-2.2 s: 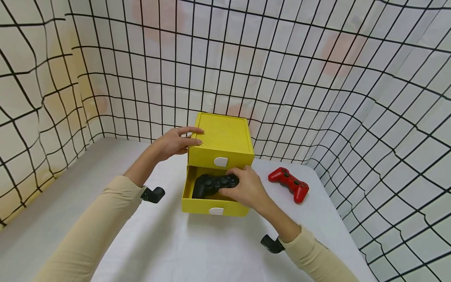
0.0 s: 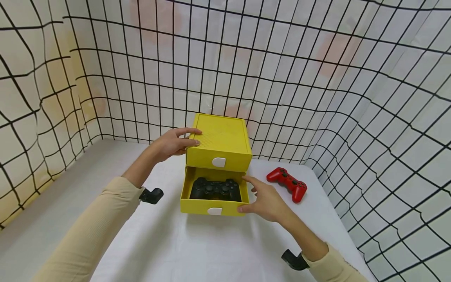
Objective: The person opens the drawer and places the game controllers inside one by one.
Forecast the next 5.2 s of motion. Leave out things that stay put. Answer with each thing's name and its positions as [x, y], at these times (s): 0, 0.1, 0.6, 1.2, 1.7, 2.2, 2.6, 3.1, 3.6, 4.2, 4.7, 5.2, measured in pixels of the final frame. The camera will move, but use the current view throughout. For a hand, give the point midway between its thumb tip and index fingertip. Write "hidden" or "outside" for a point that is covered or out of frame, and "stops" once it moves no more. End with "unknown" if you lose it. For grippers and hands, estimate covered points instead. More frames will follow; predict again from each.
black game controller: [216, 190] [216, 190] [215, 184] [216, 180] [216, 175] hidden hidden hidden hidden hidden hidden hidden
yellow drawer with white handle: [214, 199] [213, 199] [213, 193] [215, 189] [215, 185] [216, 180] [215, 177] stops
right hand: [243, 192] [243, 192] [244, 185] [244, 181] [243, 179] [244, 176] [245, 175] [245, 174] [246, 177] [227, 191] [219, 190] [220, 193]

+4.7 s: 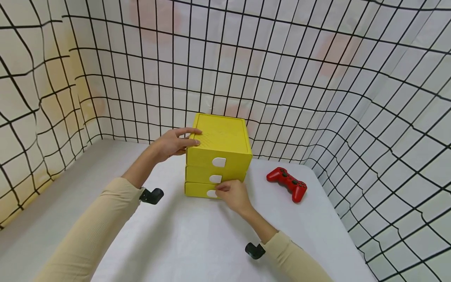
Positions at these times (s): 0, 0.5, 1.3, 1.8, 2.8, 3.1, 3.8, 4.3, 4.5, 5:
yellow drawer with white handle: [212, 190] [212, 192] [212, 202] [212, 213] stops
right hand: [219, 190] [220, 193] [221, 212] [220, 225] [258, 185] [280, 175] [307, 177] [303, 178] [300, 179] [298, 182]

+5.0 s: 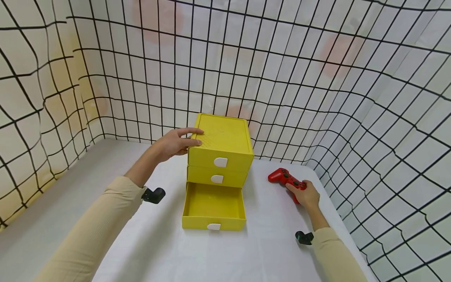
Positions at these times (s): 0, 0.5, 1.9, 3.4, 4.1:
red game controller: [288, 181] [289, 181] [271, 187] [237, 194] [221, 195]
right hand: [300, 183] [300, 184] [279, 185] [245, 191] [230, 193]

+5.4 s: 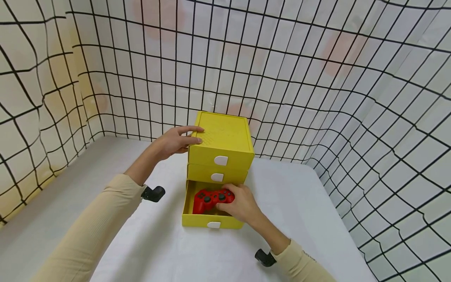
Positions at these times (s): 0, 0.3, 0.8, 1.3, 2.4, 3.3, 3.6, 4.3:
red game controller: [215, 199] [214, 200] [213, 201] [213, 202] [215, 203] [215, 192] [216, 189] [217, 187]
yellow drawer with white handle: [214, 214] [214, 214] [214, 214] [214, 214] [214, 214] [212, 202] [213, 198] [214, 196]
right hand: [222, 197] [222, 200] [223, 201] [223, 202] [240, 204] [239, 193] stops

